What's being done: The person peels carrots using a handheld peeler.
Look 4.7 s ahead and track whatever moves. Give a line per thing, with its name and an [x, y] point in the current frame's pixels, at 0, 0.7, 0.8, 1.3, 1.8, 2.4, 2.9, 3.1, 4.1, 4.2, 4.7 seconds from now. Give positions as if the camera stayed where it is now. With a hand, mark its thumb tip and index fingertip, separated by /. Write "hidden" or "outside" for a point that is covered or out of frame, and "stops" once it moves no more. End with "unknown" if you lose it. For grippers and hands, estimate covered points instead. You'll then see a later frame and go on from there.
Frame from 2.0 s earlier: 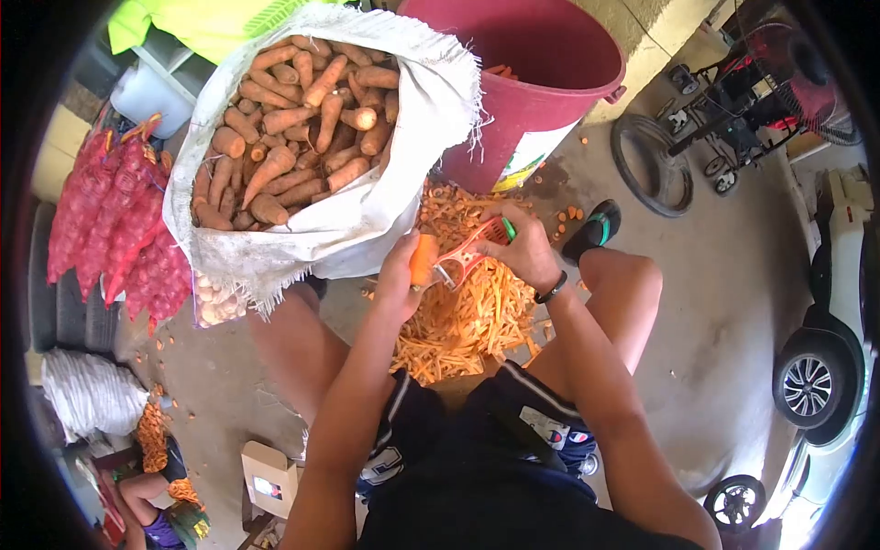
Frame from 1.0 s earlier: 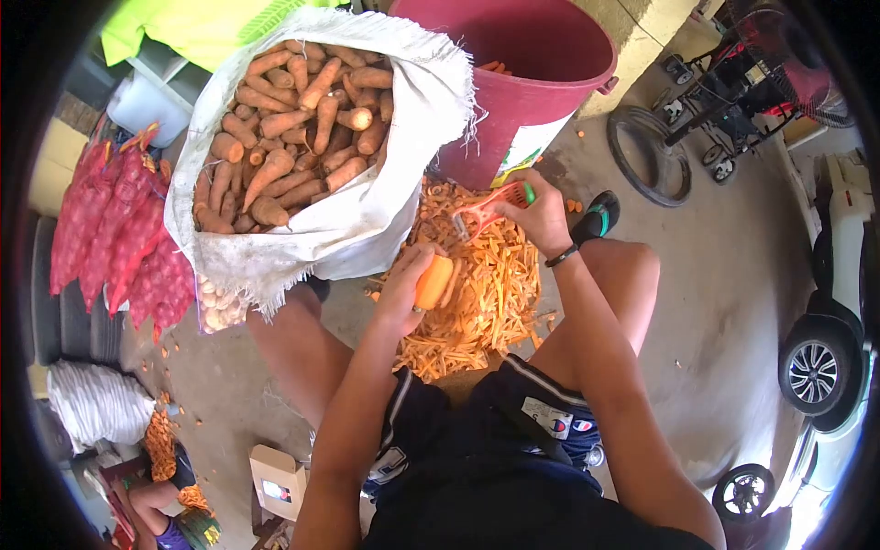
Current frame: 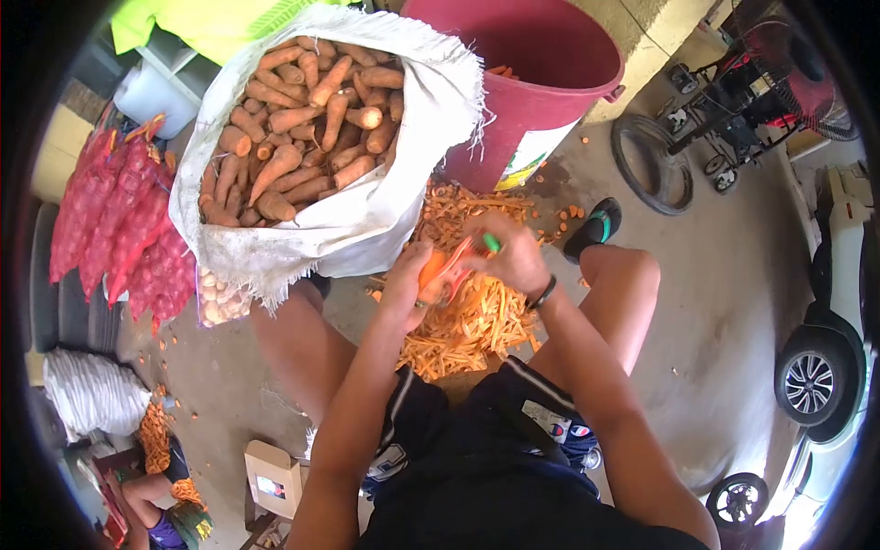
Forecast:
short thick carrot: [432, 272] [432, 272] [433, 280] [431, 279] [439, 269] [443, 268] [427, 267] [430, 259] [448, 273] [445, 278] [548, 28]
orange-red plastic peeler: [454, 269] [450, 275] [466, 250] [478, 228] [465, 282] [454, 300] [471, 294] [454, 290] [460, 303] [462, 309] [471, 319]
small green-handled knife: [490, 242] [485, 252] [499, 228] [520, 211] [489, 259] [470, 268] [484, 263] [475, 261] hidden hidden [473, 287]
left hand: [423, 245]/[434, 252] [424, 241]/[435, 249] [425, 246]/[436, 254] [419, 242]/[440, 254] [442, 262]/[444, 257] [456, 277]/[447, 262] [432, 268]/[432, 248] [439, 260]/[433, 247] [452, 272]/[442, 259] [453, 272]/[446, 264] [392, 80]/[379, 73]
right hand: [461, 260]/[470, 226] [459, 270]/[466, 236] [471, 245]/[482, 214] [485, 228]/[499, 202] [481, 261]/[480, 245] [464, 277]/[469, 269] [479, 273]/[486, 270] [470, 268]/[473, 262] [465, 280]/[475, 277] [467, 288]/[477, 285] [476, 296]/[483, 291]

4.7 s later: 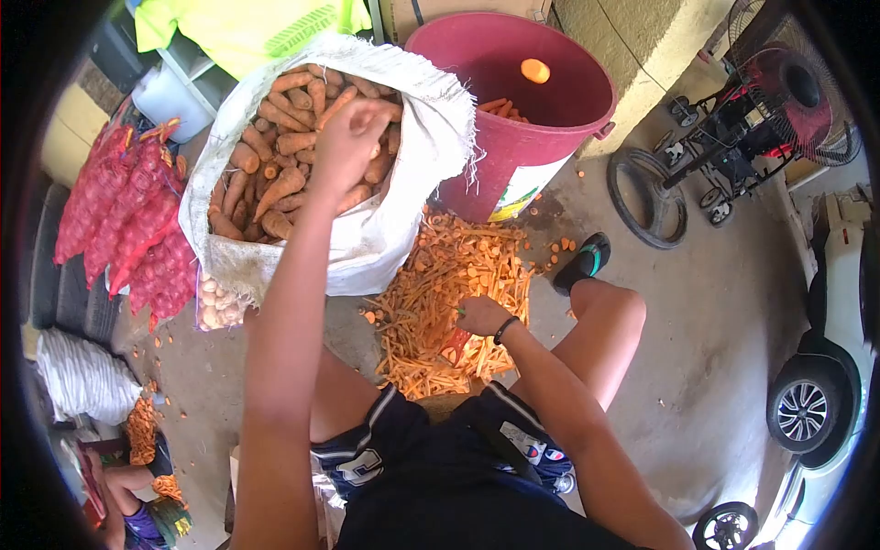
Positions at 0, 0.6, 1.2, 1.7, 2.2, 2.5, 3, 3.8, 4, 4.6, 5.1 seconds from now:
long slender carrot: [358, 162] [350, 184] [438, 286] [414, 288] [422, 310] [420, 300] [419, 312] [421, 311] [420, 301] [424, 314] [425, 315]
orange-red plastic peeler: [455, 344] [460, 329] [444, 312] [460, 307] [463, 271] [430, 314] [456, 278] [462, 271] [445, 304] [456, 289] [473, 266]
small green-handled knife: [459, 313] [470, 300] [465, 288] [473, 285] [496, 260] [461, 296] [489, 265] [499, 258] [477, 288] [486, 274] [510, 257]
left hand: [388, 119]/[378, 109] [342, 180]/[349, 169] [436, 295]/[432, 283] [415, 282]/[419, 273] [419, 291]/[432, 284] [414, 282]/[429, 276] [414, 291]/[428, 288] [421, 292]/[432, 288] [418, 282]/[431, 276] [422, 292]/[433, 290] [424, 294]/[437, 294]
right hand: [461, 323]/[469, 318] [466, 308]/[473, 303] [457, 290]/[462, 285] [459, 304]/[472, 289] [469, 271]/[481, 246] [436, 311]/[443, 285] [464, 277]/[476, 257] [473, 270]/[488, 247] [446, 303]/[459, 275] [462, 284]/[475, 261] [482, 268]/[497, 248]

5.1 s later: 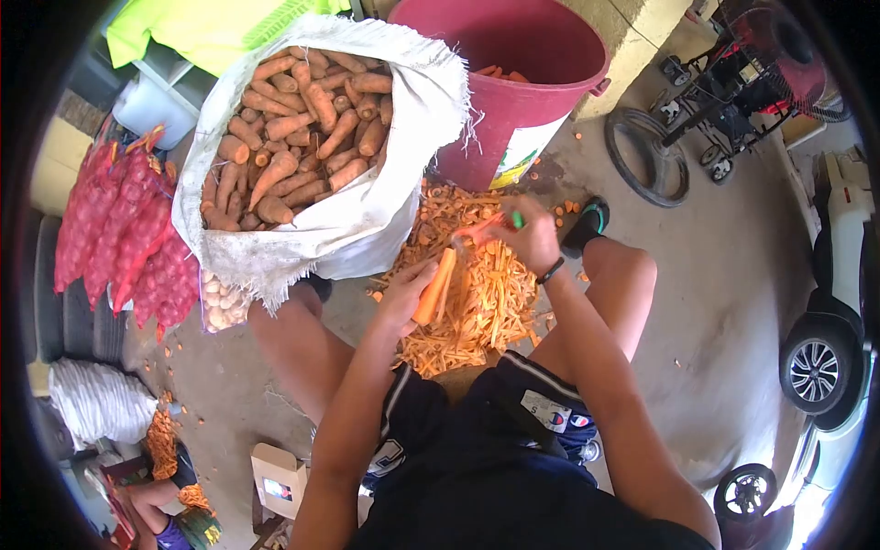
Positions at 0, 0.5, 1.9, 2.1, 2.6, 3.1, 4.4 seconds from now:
long slender carrot: [435, 286] [432, 281] [425, 284] [433, 261] [437, 264] [438, 265] [436, 246]
orange-red plastic peeler: [480, 231] [484, 228] [466, 273] [454, 284] [445, 291] [447, 288] [481, 277]
small green-handled knife: [517, 219] [527, 216] [483, 254] [468, 262] [455, 266] [454, 264] [528, 259]
left hand: [432, 264]/[446, 263] [430, 261]/[443, 262] [438, 263]/[442, 252] [446, 265]/[446, 252] [448, 269]/[445, 265] [446, 268]/[441, 275] [445, 258]/[434, 226]
right hand: [489, 232]/[503, 210] [494, 227]/[506, 205] [481, 256]/[475, 242] [469, 268]/[464, 255] [452, 270]/[451, 256] [456, 270]/[456, 262] [503, 246]/[519, 190]

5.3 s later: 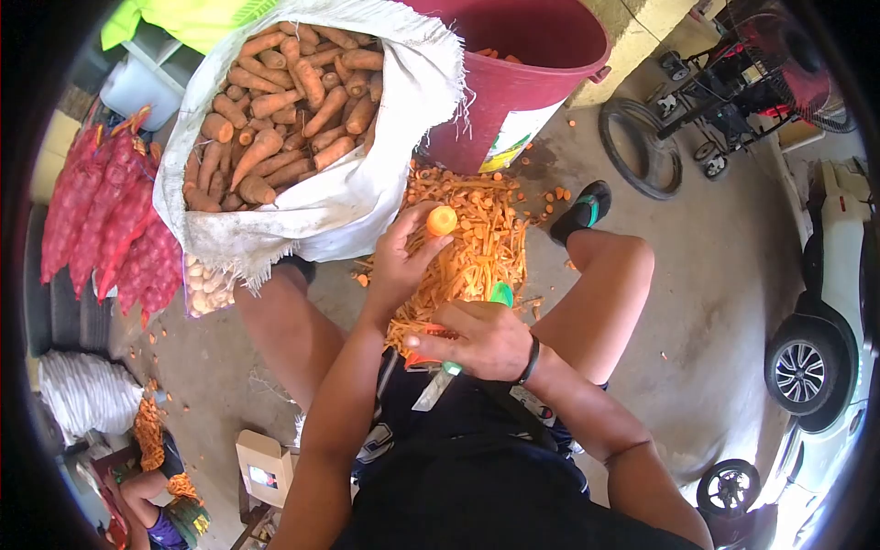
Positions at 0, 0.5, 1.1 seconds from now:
orange-red plastic peeler: [429, 346] [450, 317] [462, 311]
small green-handled knife: [441, 381] [480, 289] [470, 283]
right hand: [445, 332]/[404, 326] [455, 290]/[449, 250] [470, 282]/[463, 228]

